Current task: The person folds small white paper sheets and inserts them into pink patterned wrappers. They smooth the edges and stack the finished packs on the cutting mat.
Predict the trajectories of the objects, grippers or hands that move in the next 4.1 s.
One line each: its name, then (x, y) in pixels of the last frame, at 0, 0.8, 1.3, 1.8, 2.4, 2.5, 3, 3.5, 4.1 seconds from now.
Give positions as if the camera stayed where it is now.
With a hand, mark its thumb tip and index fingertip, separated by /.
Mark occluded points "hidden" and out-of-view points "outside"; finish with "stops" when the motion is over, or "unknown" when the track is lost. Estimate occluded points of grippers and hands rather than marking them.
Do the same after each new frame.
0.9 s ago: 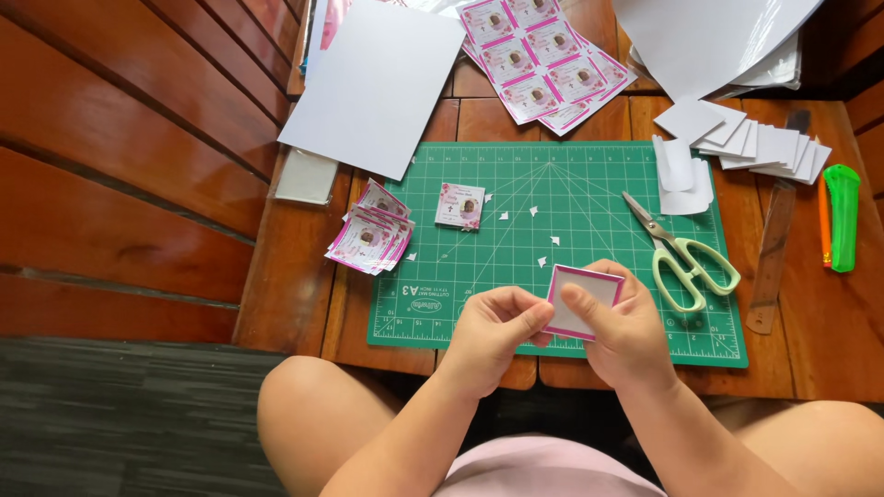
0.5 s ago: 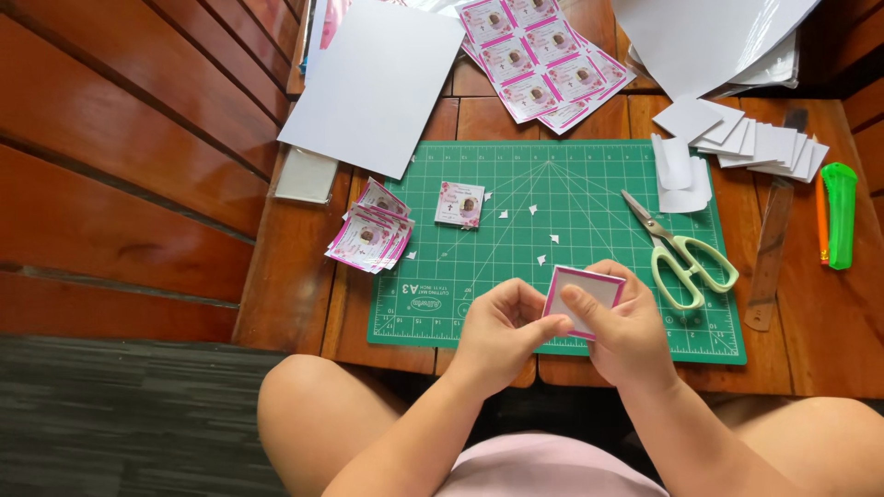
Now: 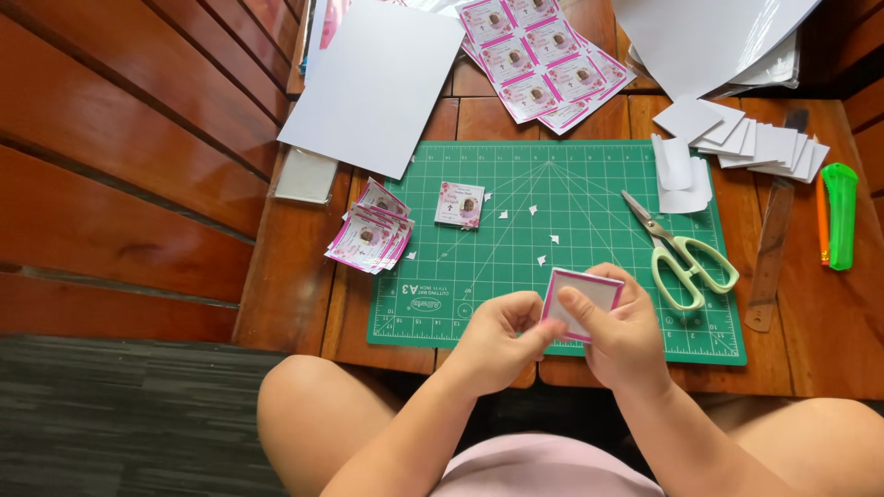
pink-bordered white square card: (580, 305) (572, 320) (564, 323) (562, 325) (567, 325) (562, 326) (587, 306) (582, 306) (594, 297)
left hand: (562, 323)/(545, 338) (552, 310)/(542, 324) (542, 310)/(536, 320) (534, 299)/(537, 315) (534, 298)/(538, 297) (532, 300)/(534, 296) (557, 311)/(559, 307) (552, 298)/(553, 311) (557, 317)/(560, 305)
right hand: (570, 290)/(584, 288) (559, 301)/(570, 308) (547, 307)/(555, 317) (555, 306)/(558, 315) (554, 305)/(560, 313) (549, 308)/(554, 315) (583, 281)/(585, 285) (580, 284)/(581, 286) (603, 280)/(612, 278)

